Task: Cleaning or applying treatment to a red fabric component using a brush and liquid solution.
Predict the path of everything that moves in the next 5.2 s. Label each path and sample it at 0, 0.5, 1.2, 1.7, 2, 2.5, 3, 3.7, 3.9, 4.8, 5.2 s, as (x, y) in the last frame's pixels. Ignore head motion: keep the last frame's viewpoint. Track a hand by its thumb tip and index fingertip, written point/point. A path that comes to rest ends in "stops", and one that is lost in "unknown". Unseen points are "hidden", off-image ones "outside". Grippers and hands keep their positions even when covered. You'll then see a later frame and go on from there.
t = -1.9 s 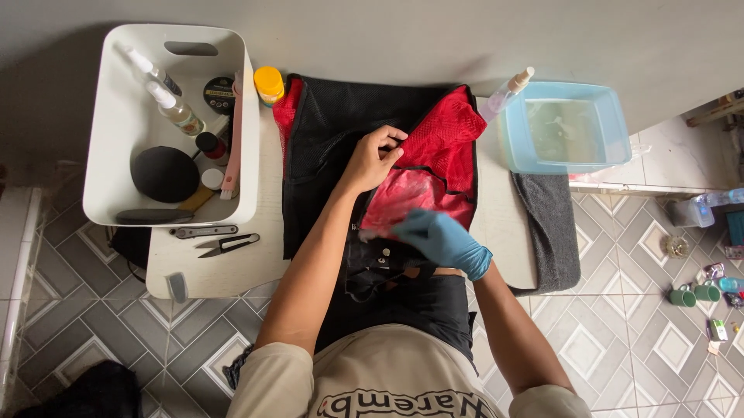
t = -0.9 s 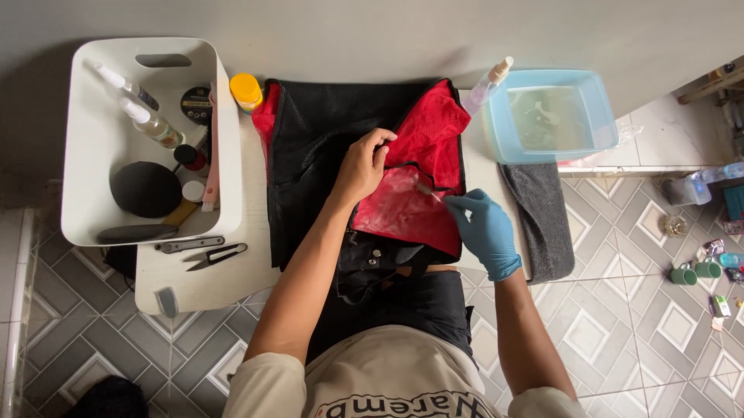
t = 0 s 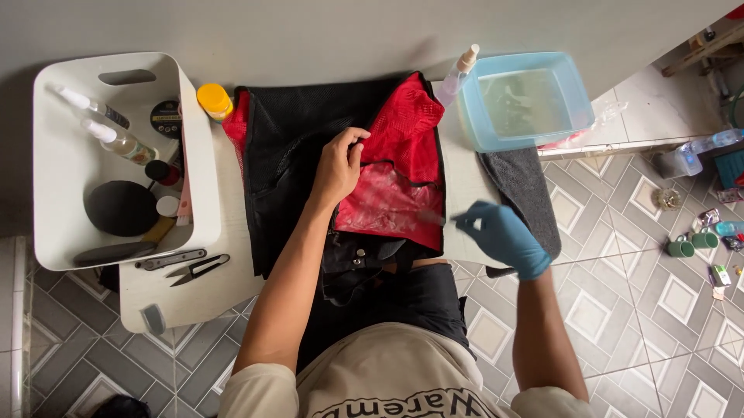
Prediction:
clear toothbrush: (446, 219) (461, 214) (450, 223) (433, 237) (427, 217) (418, 210) (417, 205) (406, 181) (397, 175) (389, 181) (370, 215)
right hand: (457, 228)/(455, 220) (474, 225)/(472, 218) (463, 231)/(461, 223) (442, 242)/(436, 235) (443, 222)/(437, 212) (426, 213)/(420, 205) (420, 209)/(415, 202) (406, 189)/(402, 182) (398, 180)/(397, 174) (389, 188)/(387, 183) (375, 220)/(368, 211)

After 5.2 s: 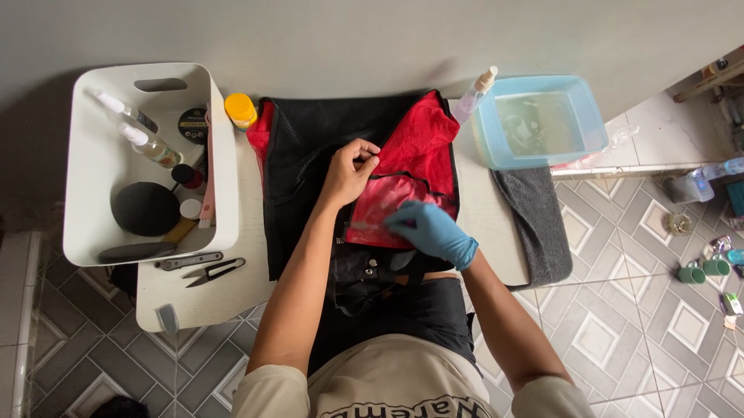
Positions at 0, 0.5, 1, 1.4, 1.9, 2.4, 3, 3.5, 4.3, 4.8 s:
clear toothbrush: (381, 226) (381, 230) (401, 135) (383, 143) stops
dark gray towel: (536, 224) (536, 224) (536, 224) (536, 224) (530, 224) (529, 226) (548, 228) (479, 220) (467, 210) (459, 212)
right hand: (387, 231)/(380, 222) (388, 233)/(383, 226) (414, 144)/(406, 126) (561, 195)/(592, 176) (560, 275)/(566, 271) (567, 264)/(563, 265) (607, 266)/(601, 251) (393, 208)/(398, 171) (383, 202)/(373, 172) (370, 240)/(345, 212)

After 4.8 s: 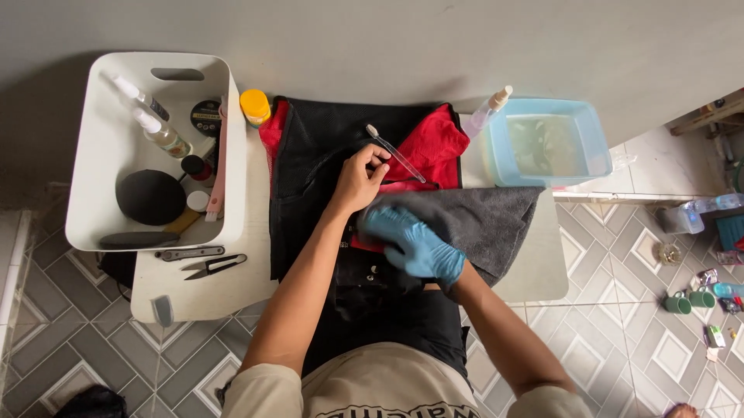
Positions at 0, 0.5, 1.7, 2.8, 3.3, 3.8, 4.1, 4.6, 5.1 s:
dark gray towel: (467, 226) (466, 224) (470, 228) (479, 231) (487, 225) (477, 233) (487, 228) (496, 231) (543, 245)
right hand: (376, 249)/(353, 218) (387, 248)/(358, 218) (384, 221)/(380, 199) (445, 260)/(444, 257) (414, 233)/(413, 204) (386, 233)/(371, 219) (419, 220)/(406, 209) (514, 231)/(507, 222) (620, 294)/(660, 298)

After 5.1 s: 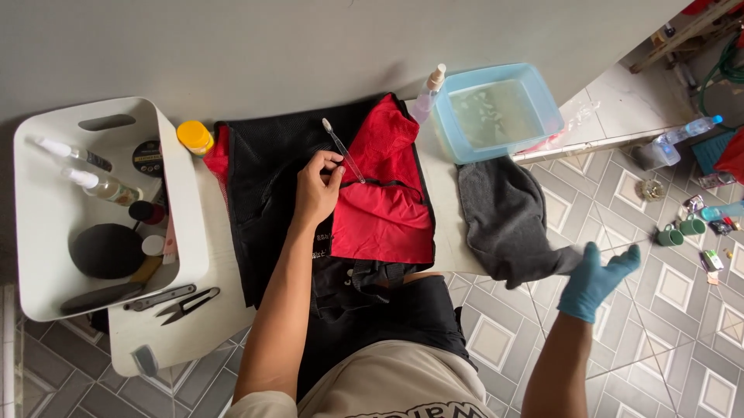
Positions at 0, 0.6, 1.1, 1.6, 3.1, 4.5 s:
clear toothbrush: (343, 150) (343, 150) (343, 150) (342, 141) (382, 201) (407, 182)
right hand: (595, 247)/(632, 243) (516, 205)/(583, 181) (384, 186)/(382, 164) (352, 155)/(347, 140) (394, 211)/(382, 199) (420, 191)/(411, 182)

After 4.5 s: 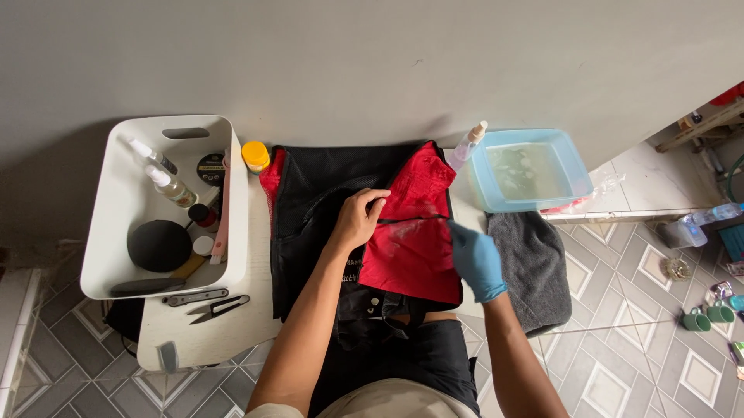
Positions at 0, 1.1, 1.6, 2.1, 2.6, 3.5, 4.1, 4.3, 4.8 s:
clear toothbrush: (442, 223) (422, 212) (418, 207) (540, 180) (475, 226) (400, 234) (408, 222) (400, 230) (435, 215)
left hand: (385, 198)/(392, 194) (386, 196)/(393, 192) (377, 198)/(392, 189) (379, 201)/(392, 190) (379, 201)/(393, 193) (370, 204)/(392, 187) (370, 202)/(387, 185) (372, 203)/(387, 186) (382, 204)/(392, 201)
right hand: (452, 234)/(444, 224) (431, 227)/(424, 215) (426, 218)/(423, 208) (544, 187)/(541, 180) (472, 233)/(466, 221) (403, 241)/(393, 229) (412, 227)/(401, 216) (405, 236)/(395, 226) (443, 232)/(437, 221)

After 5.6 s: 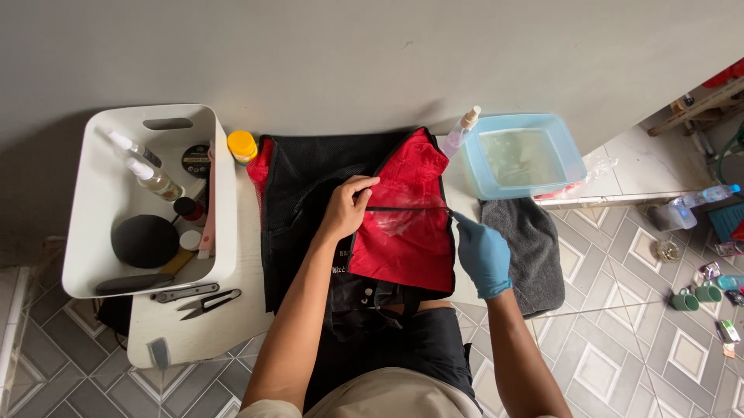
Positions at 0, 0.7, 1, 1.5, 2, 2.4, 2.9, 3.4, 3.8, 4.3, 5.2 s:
clear toothbrush: (449, 211) (501, 198) (517, 164) (427, 241) (438, 232) (449, 229) (435, 254) (452, 237) (450, 238) (439, 248) (451, 236)
left hand: (369, 190)/(383, 180) (385, 203)/(367, 177) (384, 213)/(379, 194) (379, 214)/(374, 190) (379, 217)/(375, 191) (380, 214)/(377, 189) (384, 221)/(377, 191) (385, 220)/(380, 191) (383, 217)/(380, 192) (382, 216)/(380, 193) (367, 202)/(375, 189)
right hand: (461, 227)/(454, 215) (506, 204)/(502, 194) (520, 166)/(516, 164) (445, 246)/(437, 238) (443, 237)/(438, 228) (458, 236)/(454, 228) (449, 261)/(447, 252) (455, 247)/(454, 240) (459, 247)/(457, 237) (451, 255)/(449, 246) (458, 242)/(458, 235)

